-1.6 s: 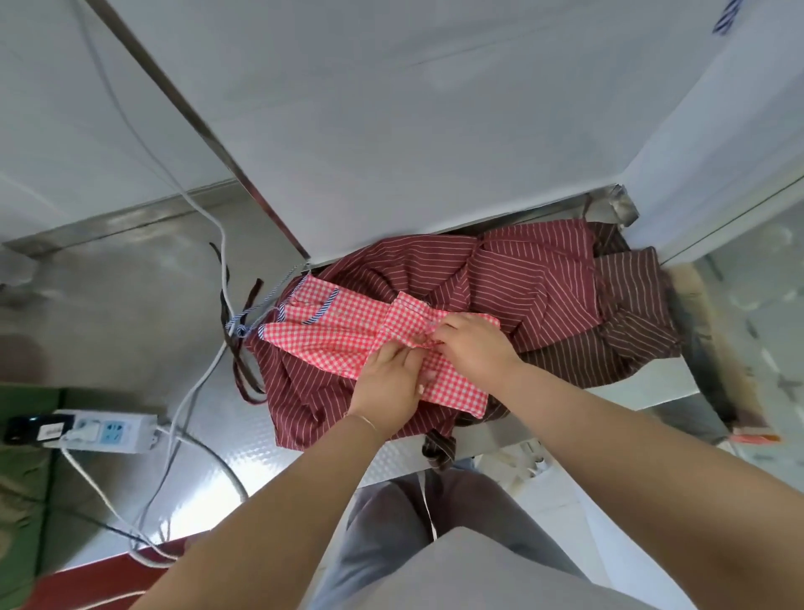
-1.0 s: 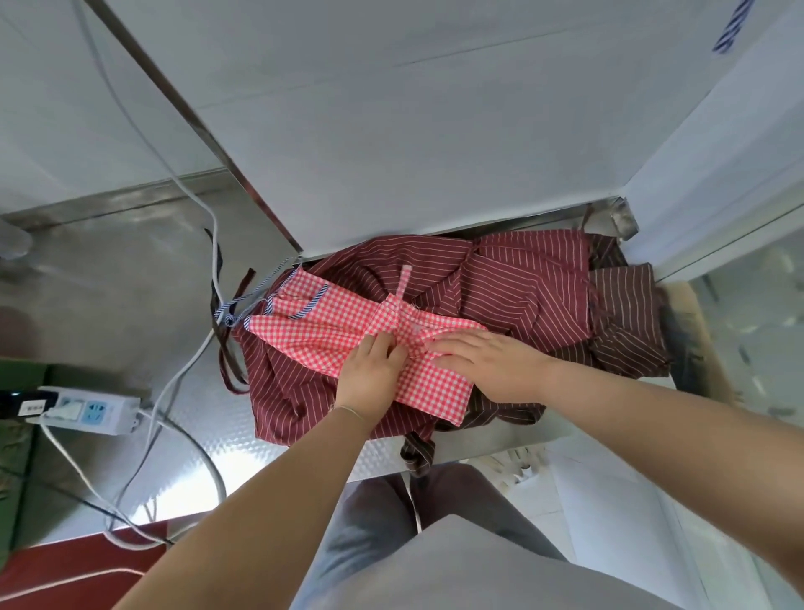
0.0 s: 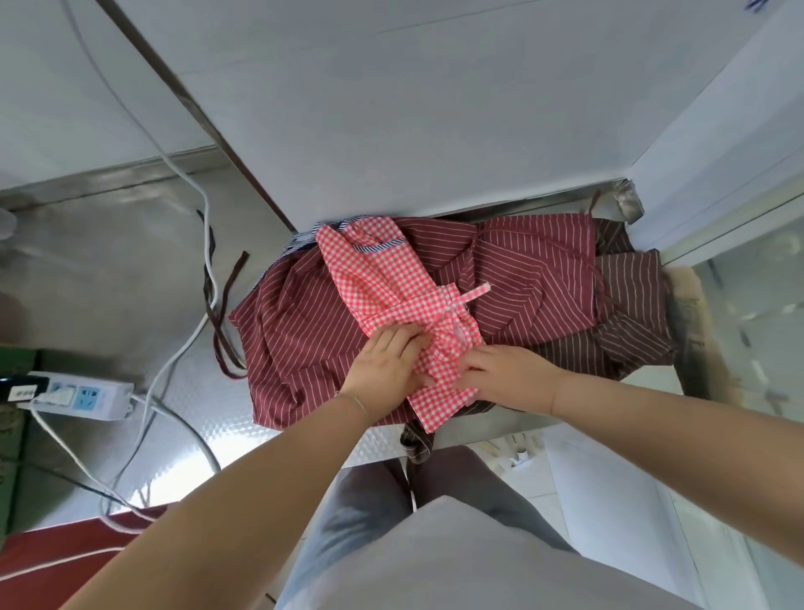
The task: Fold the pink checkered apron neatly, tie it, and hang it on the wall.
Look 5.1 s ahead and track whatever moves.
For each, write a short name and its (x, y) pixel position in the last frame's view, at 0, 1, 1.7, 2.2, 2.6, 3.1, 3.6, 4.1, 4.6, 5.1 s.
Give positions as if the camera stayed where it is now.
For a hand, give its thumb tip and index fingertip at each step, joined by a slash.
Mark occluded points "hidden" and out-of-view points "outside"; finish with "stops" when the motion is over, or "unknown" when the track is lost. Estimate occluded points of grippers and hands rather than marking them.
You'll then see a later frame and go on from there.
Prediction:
pink checkered apron: (402, 312) (398, 299) (390, 299) (390, 299) (391, 295) (390, 293) (388, 289) (380, 277) (378, 276) (370, 285)
left hand: (433, 375)/(422, 337) (413, 367)/(423, 359) (395, 351)/(408, 348) (367, 310)/(371, 332) (396, 320)/(395, 314) (397, 322)/(400, 317) (381, 351)/(398, 325) (381, 308)/(366, 307) (376, 296)/(354, 317) (365, 295)/(374, 304)
right hand: (475, 393)/(462, 390) (420, 356)/(437, 338) (454, 350)/(436, 346) (458, 359)/(436, 353) (450, 351)/(432, 344) (438, 339)/(438, 346) (429, 326)/(418, 324) (411, 297)/(410, 280) (417, 330)/(395, 299) (408, 314)/(387, 292)

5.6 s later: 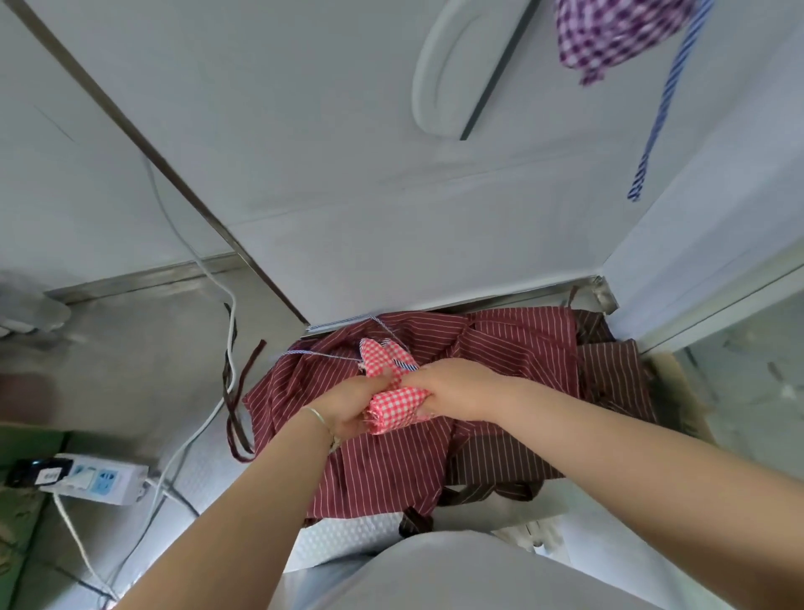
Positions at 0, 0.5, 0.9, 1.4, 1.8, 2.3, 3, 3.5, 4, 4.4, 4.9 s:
pink checkered apron: (393, 396) (428, 376) (444, 323) (446, 345) (444, 334) (417, 331) (436, 261) (438, 252) (467, 252) (430, 255) (383, 252)
left hand: (396, 369)/(406, 386) (436, 384)/(442, 372) (427, 324)/(438, 322) (427, 344)/(437, 319) (411, 331)/(457, 302) (400, 321)/(439, 296) (390, 261)/(417, 236) (416, 268)/(456, 262) (442, 265)/(438, 198) (436, 264)/(434, 260) (386, 267)/(405, 253)
right hand: (413, 413)/(411, 408) (427, 393)/(422, 362) (479, 301)/(436, 325) (476, 351)/(454, 308) (501, 252)/(502, 283) (466, 290)/(476, 301) (453, 290)/(433, 294) (452, 284)/(432, 282) (451, 258)/(456, 300) (442, 265)/(437, 286) (461, 207)/(493, 137)

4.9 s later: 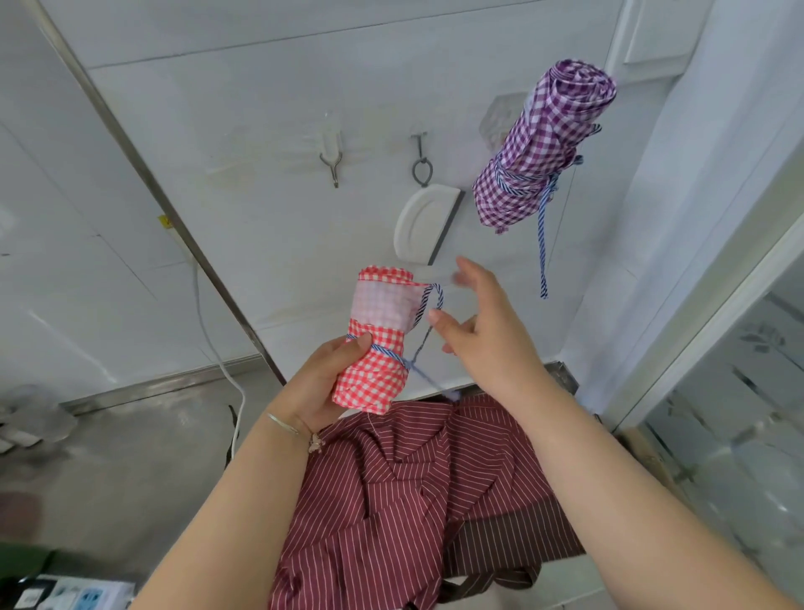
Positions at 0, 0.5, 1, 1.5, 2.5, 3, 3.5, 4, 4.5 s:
pink checkered apron: (378, 340) (398, 332) (458, 357) (407, 332) (457, 404) (451, 403) (454, 386) (431, 370) (434, 403)
left hand: (381, 345)/(393, 343) (404, 345)/(392, 347) (448, 382)/(426, 325) (404, 335)/(417, 337) (435, 348)/(449, 322) (453, 351)/(454, 347) (431, 355)/(436, 363) (424, 331)/(423, 348) (425, 334)/(429, 353)
right hand: (428, 308)/(445, 266) (402, 359)/(415, 370) (423, 292)/(435, 306) (434, 356)/(448, 339) (475, 286)/(460, 323) (460, 285)/(445, 321) (434, 287)/(432, 318) (472, 283)/(447, 314) (451, 300)/(453, 338)

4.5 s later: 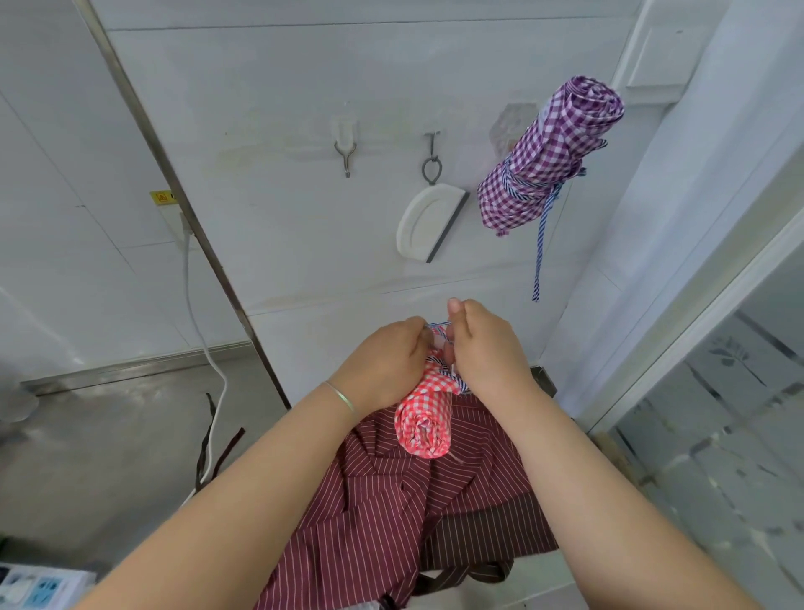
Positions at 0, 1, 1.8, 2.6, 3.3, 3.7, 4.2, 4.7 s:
pink checkered apron: (428, 396) (448, 380) (411, 335) (412, 346) (417, 371) (410, 352) (406, 321) (420, 334)
left hand: (423, 328)/(425, 347) (422, 346)/(430, 336) (415, 302)/(426, 287) (424, 298)/(434, 294) (425, 308)/(438, 308) (416, 298)/(426, 297) (402, 282)/(412, 281) (419, 297)/(430, 295)
right hand: (452, 296)/(451, 334) (448, 317)/(431, 336) (429, 309)/(417, 298) (436, 318)/(423, 308) (442, 297)/(443, 322) (425, 301)/(431, 307) (442, 281)/(458, 314) (465, 302)/(492, 325)

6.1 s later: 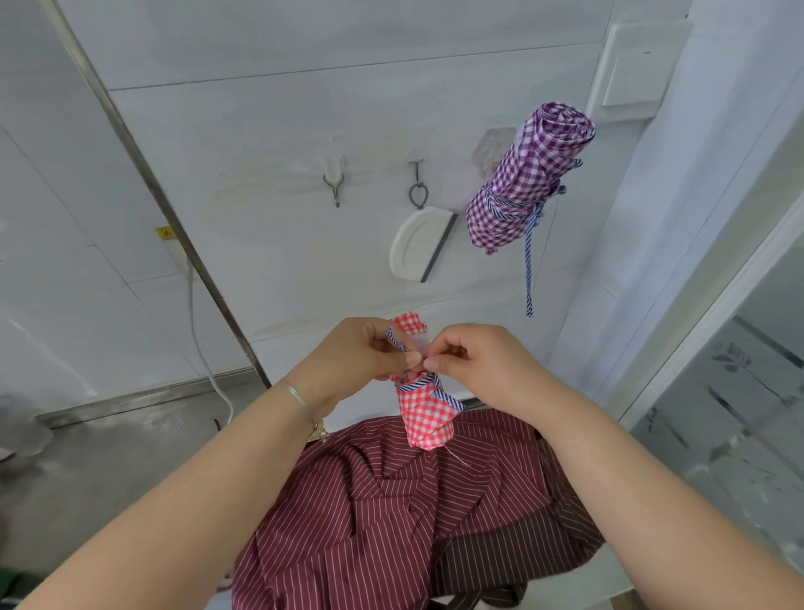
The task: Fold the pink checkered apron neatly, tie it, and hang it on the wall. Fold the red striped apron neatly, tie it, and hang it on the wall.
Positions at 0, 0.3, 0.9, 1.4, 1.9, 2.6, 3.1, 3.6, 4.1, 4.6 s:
pink checkered apron: (421, 387) (425, 397) (446, 393) (413, 378) (404, 344) (414, 293) (406, 268) (377, 197) (366, 211) (352, 222)
left hand: (420, 356)/(421, 353) (415, 368)/(413, 362) (428, 333)/(437, 325) (413, 311)/(421, 307) (382, 306)/(394, 305) (374, 284)/(385, 278) (367, 262)/(374, 246) (332, 176)/(329, 185) (316, 187)/(320, 194) (352, 341)/(366, 330)
right hand: (422, 359)/(425, 363) (426, 367)/(430, 372) (434, 339)/(415, 332) (429, 328)/(434, 329) (424, 331)/(430, 333) (439, 248)/(387, 258) (413, 206)/(379, 224) (375, 147)/(369, 143) (366, 174)/(373, 169) (410, 330)/(410, 326)

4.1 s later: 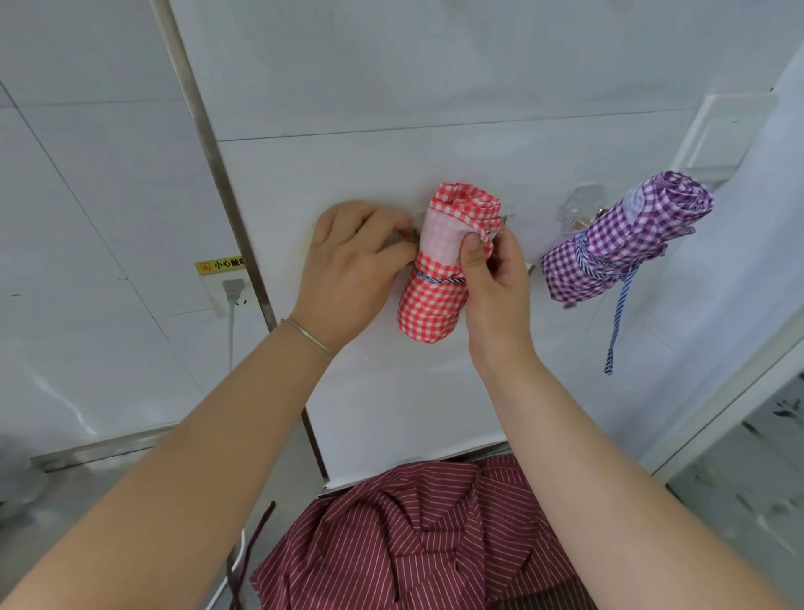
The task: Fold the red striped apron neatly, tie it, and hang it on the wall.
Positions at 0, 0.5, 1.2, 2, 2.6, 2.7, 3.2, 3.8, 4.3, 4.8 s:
pink checkered apron: (446, 264) (436, 277) stops
red striped apron: (421, 538) (421, 538) (435, 563) (485, 489) (544, 583) (524, 590) (529, 580) (538, 588) (558, 599) outside
left hand: (405, 241)/(406, 248) (426, 401)/(445, 391) (419, 554)/(412, 572) (486, 373)/(482, 394) (467, 545)/(462, 509) (457, 552)/(446, 516) (428, 533)/(419, 532) (486, 516)/(473, 496) (523, 561)/(525, 548) (508, 514)/(516, 507)
right hand: (464, 233)/(462, 224) (477, 386)/(475, 380) (489, 557)/(491, 562) (592, 456)/(564, 440) (674, 520)/(750, 494) (567, 543)/(593, 492) (500, 573)/(505, 578) (538, 542)/(513, 534) (576, 517)/(523, 559) (571, 573)/(541, 534)

